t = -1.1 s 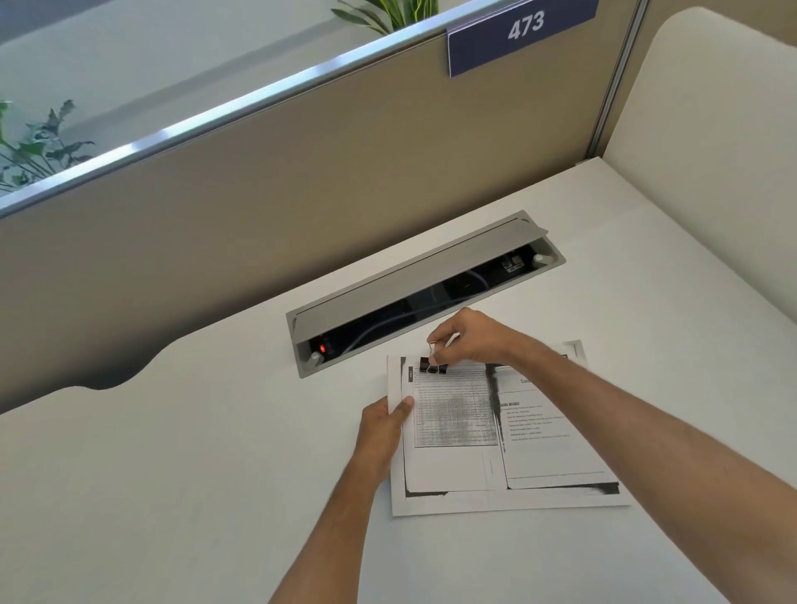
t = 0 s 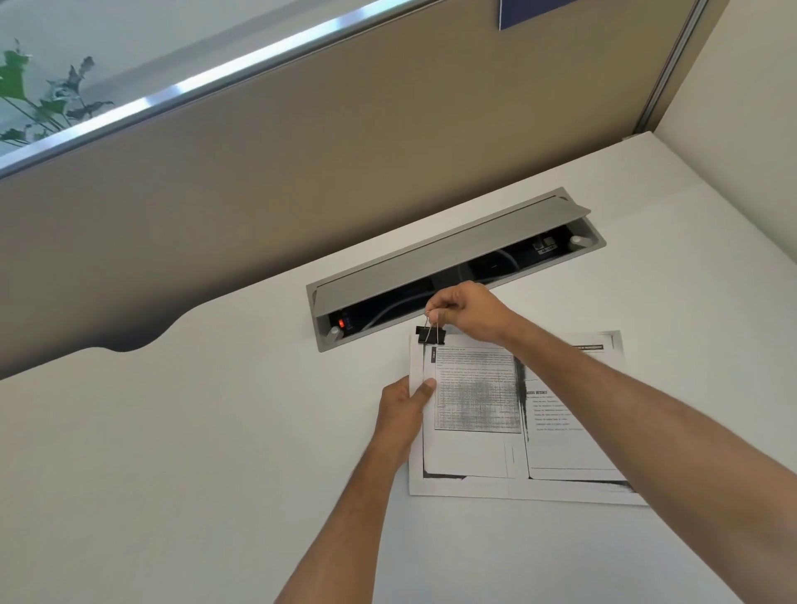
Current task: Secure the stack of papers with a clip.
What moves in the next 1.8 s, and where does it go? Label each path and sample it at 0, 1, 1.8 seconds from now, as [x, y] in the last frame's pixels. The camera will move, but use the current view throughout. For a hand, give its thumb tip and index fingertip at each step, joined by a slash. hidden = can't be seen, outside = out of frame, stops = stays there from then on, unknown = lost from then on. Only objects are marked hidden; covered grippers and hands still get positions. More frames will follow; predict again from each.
black binder clip: [431, 334] [353, 394] [125, 411]
stack of printed papers: [523, 417] [469, 458] [236, 448]
left hand: [433, 379]/[440, 373] [370, 445]/[380, 434] [150, 444]/[148, 452]
right hand: [427, 316]/[425, 318] [538, 364]/[542, 369] [309, 401]/[311, 407]

